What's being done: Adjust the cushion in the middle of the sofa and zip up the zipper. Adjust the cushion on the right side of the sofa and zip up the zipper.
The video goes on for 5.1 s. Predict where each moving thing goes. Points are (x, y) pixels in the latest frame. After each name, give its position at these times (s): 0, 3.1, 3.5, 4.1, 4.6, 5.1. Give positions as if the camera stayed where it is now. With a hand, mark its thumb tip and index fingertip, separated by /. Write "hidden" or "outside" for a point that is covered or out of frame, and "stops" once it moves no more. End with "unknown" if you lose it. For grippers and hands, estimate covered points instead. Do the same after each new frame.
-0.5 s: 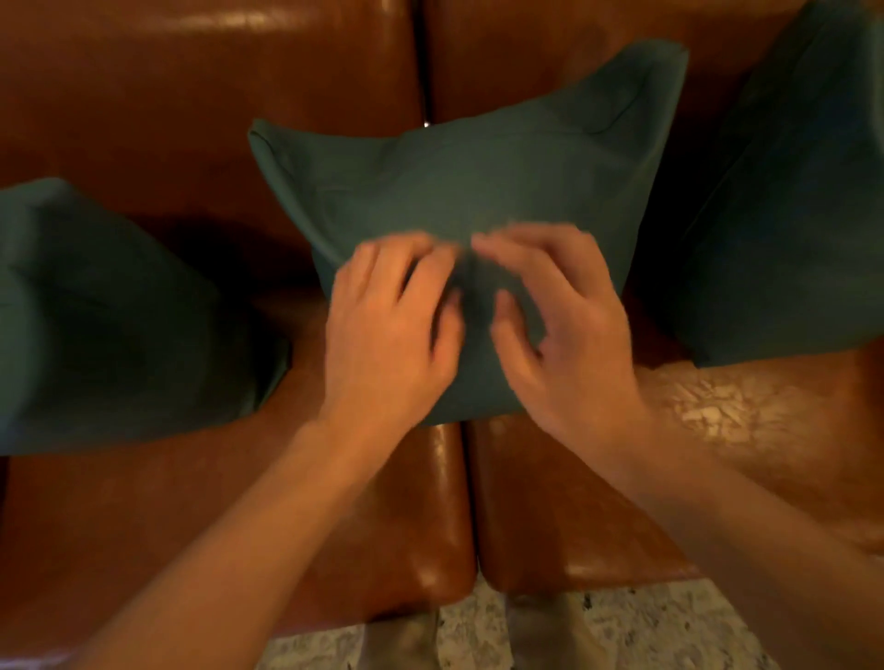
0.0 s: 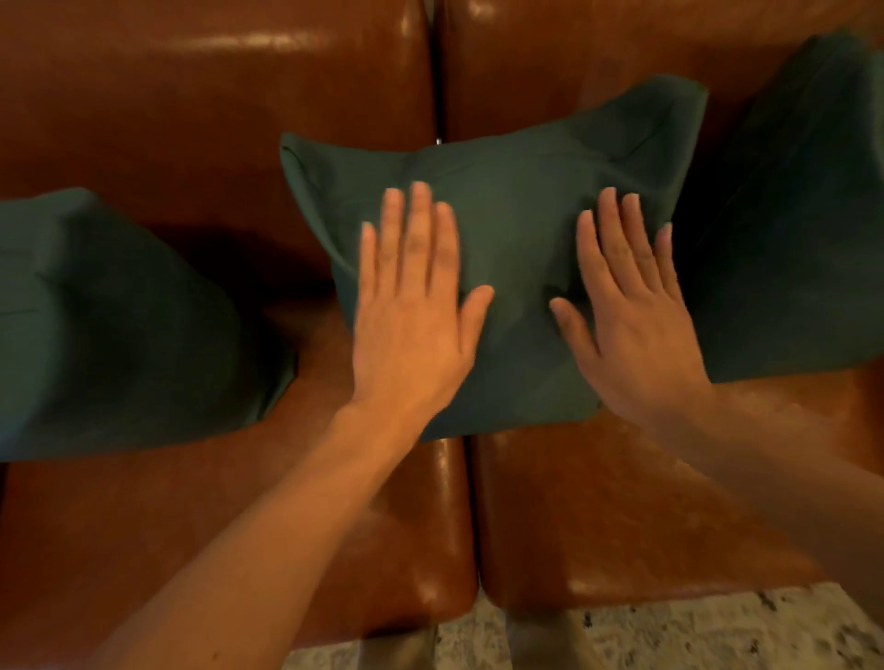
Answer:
dark teal cushion: (794, 228) (794, 228) (794, 228) (794, 228) (794, 228) (772, 229)
left hand: (485, 284)/(441, 210) (387, 481)/(402, 476) (510, 519)/(546, 529) (731, 597)/(795, 643) outside outside
right hand: (555, 292)/(583, 214) (649, 447)/(634, 437) (659, 515)/(640, 515) outside outside outside

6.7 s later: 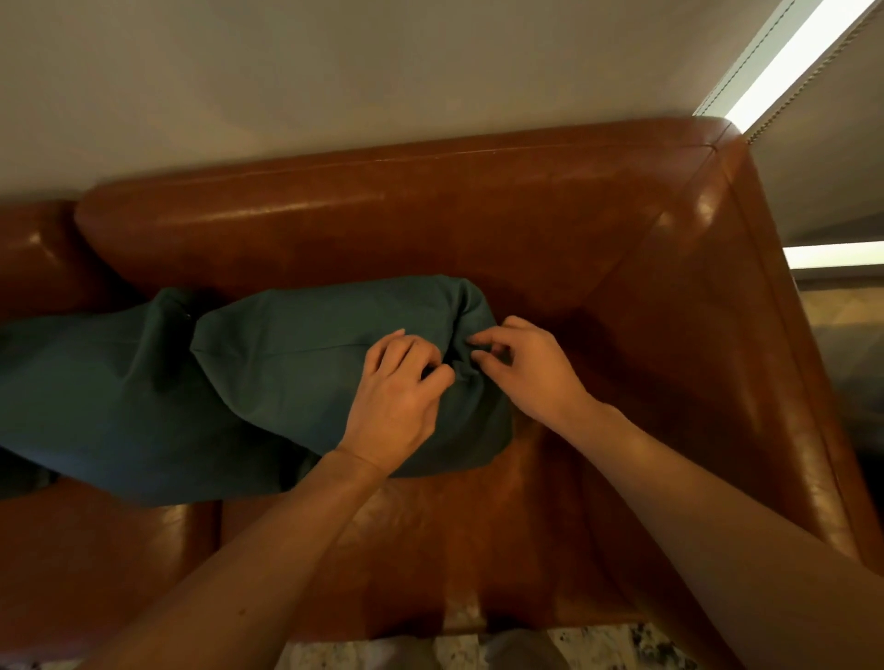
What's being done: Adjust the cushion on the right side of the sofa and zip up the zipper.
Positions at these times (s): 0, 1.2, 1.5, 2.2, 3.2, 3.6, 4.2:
left hand: (426, 376)/(437, 376) (442, 323)/(439, 333) (424, 326)/(428, 338) (456, 333)/(462, 309) (429, 289)/(437, 301) (429, 285)/(430, 296) (488, 336)/(468, 364)
right hand: (473, 349)/(467, 337) (473, 368)/(485, 371) (451, 340)/(499, 358) (492, 337)/(489, 374) (447, 345)/(452, 341) (469, 334)/(474, 334) (488, 359)/(481, 360)

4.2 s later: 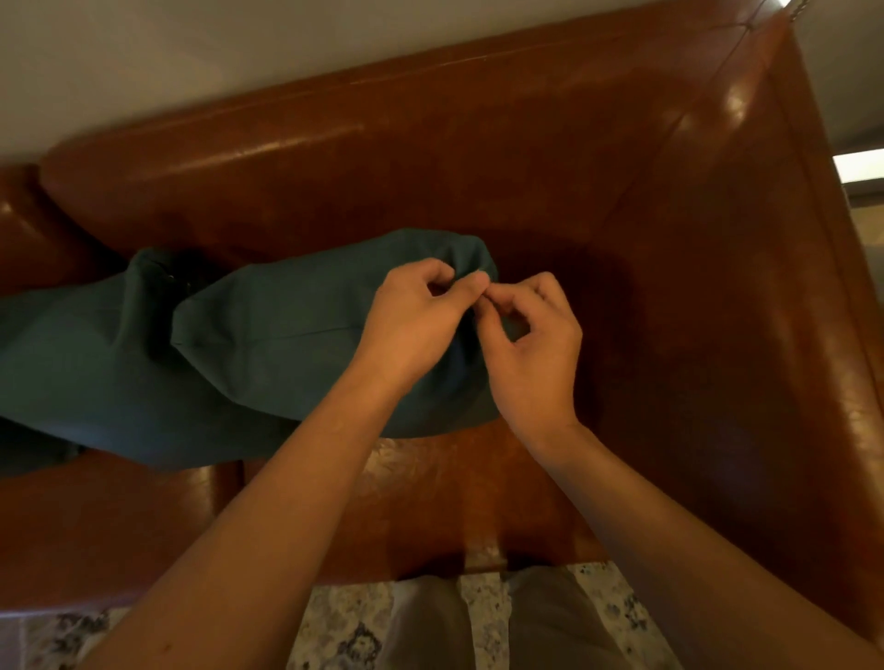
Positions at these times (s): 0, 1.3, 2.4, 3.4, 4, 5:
dark teal cushion: (352, 336) (356, 337) (384, 321) (473, 333) (444, 351) (405, 327)
left hand: (483, 269)/(463, 303) (468, 250)/(463, 280) (460, 301)/(457, 264) (408, 290)/(401, 273) (290, 341)/(257, 336) (355, 288)/(345, 251)
right hand: (483, 294)/(477, 296) (484, 273)/(482, 273) (548, 264)/(545, 269) (643, 379)/(640, 387) (574, 277)/(582, 274) (573, 303)/(571, 313)

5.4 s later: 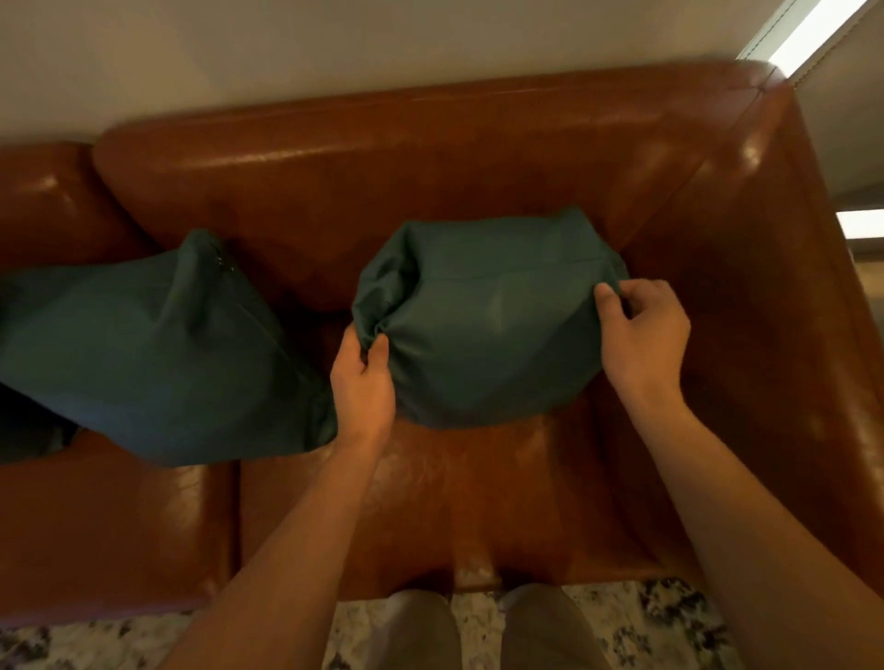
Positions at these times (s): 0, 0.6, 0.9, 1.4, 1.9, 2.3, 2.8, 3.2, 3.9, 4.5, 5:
dark teal cushion: (486, 315) (478, 312) (479, 311) (466, 315) (466, 320) (465, 323) (478, 305) (487, 318) (487, 313) (491, 312) (494, 322)
left hand: (381, 332)/(378, 309) (365, 314)/(342, 283) (355, 294)/(357, 293) (300, 281)/(303, 296) (328, 296)/(321, 314) (391, 287)/(376, 264) (573, 295)/(572, 273) (595, 315)/(579, 295) (571, 298)/(570, 285) (575, 296)/(566, 276) (595, 266)/(599, 259)
right hand: (605, 281)/(606, 291) (403, 292)/(404, 268) (405, 291)/(408, 271) (403, 297)/(410, 276) (401, 302)/(412, 273) (468, 292)/(468, 262) (616, 292)/(609, 290) (582, 320)/(583, 319) (626, 303)/(622, 306) (605, 294)/(611, 297) (622, 312)/(624, 311)

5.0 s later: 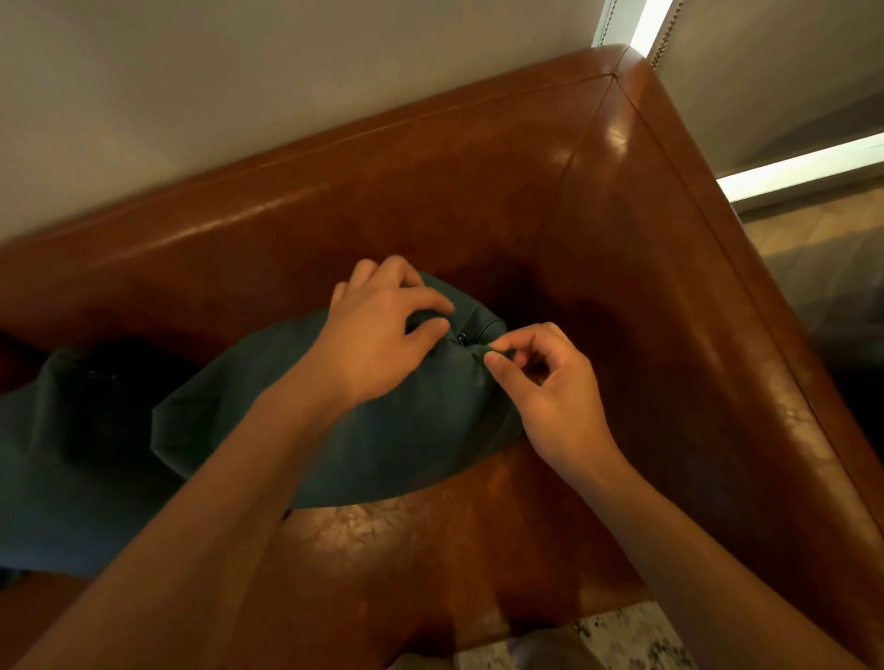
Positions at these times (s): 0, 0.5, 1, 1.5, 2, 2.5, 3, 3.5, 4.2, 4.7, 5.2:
dark teal cushion: (345, 398) (347, 407) (346, 416) (346, 414) (347, 414) (345, 410) (335, 413) (339, 402) (367, 386) (366, 378) (367, 371)
left hand: (448, 311)/(456, 299) (408, 328)/(416, 324) (403, 347)/(411, 341) (399, 348)/(411, 341) (464, 346)/(451, 317) (424, 317)/(427, 333) (427, 285)/(422, 311) (420, 267)/(443, 278) (412, 360)/(386, 318) (347, 353)/(310, 314) (333, 330)/(307, 295)
right hand: (488, 355)/(488, 354) (483, 376)/(486, 375) (447, 351)/(457, 367) (489, 305)/(489, 328) (526, 291)/(512, 315) (512, 300)/(530, 328) (444, 350)/(452, 348) (458, 302)/(484, 325) (511, 290)/(528, 289) (362, 336)/(371, 294) (350, 313)/(354, 267)

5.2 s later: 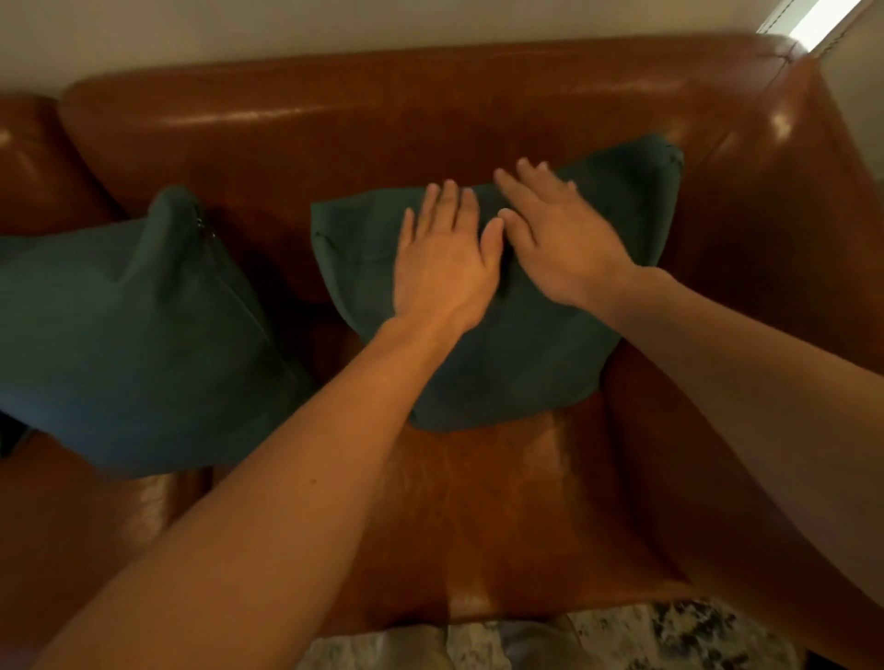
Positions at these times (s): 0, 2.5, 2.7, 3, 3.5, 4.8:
dark teal cushion: (497, 283) (505, 284) (497, 285) (508, 284) (472, 278) (460, 271)
right hand: (510, 212)/(513, 172) (466, 215)/(475, 185) (468, 208)/(479, 172) (554, 180)/(556, 131) (625, 264)/(586, 257) (569, 385)/(567, 384)

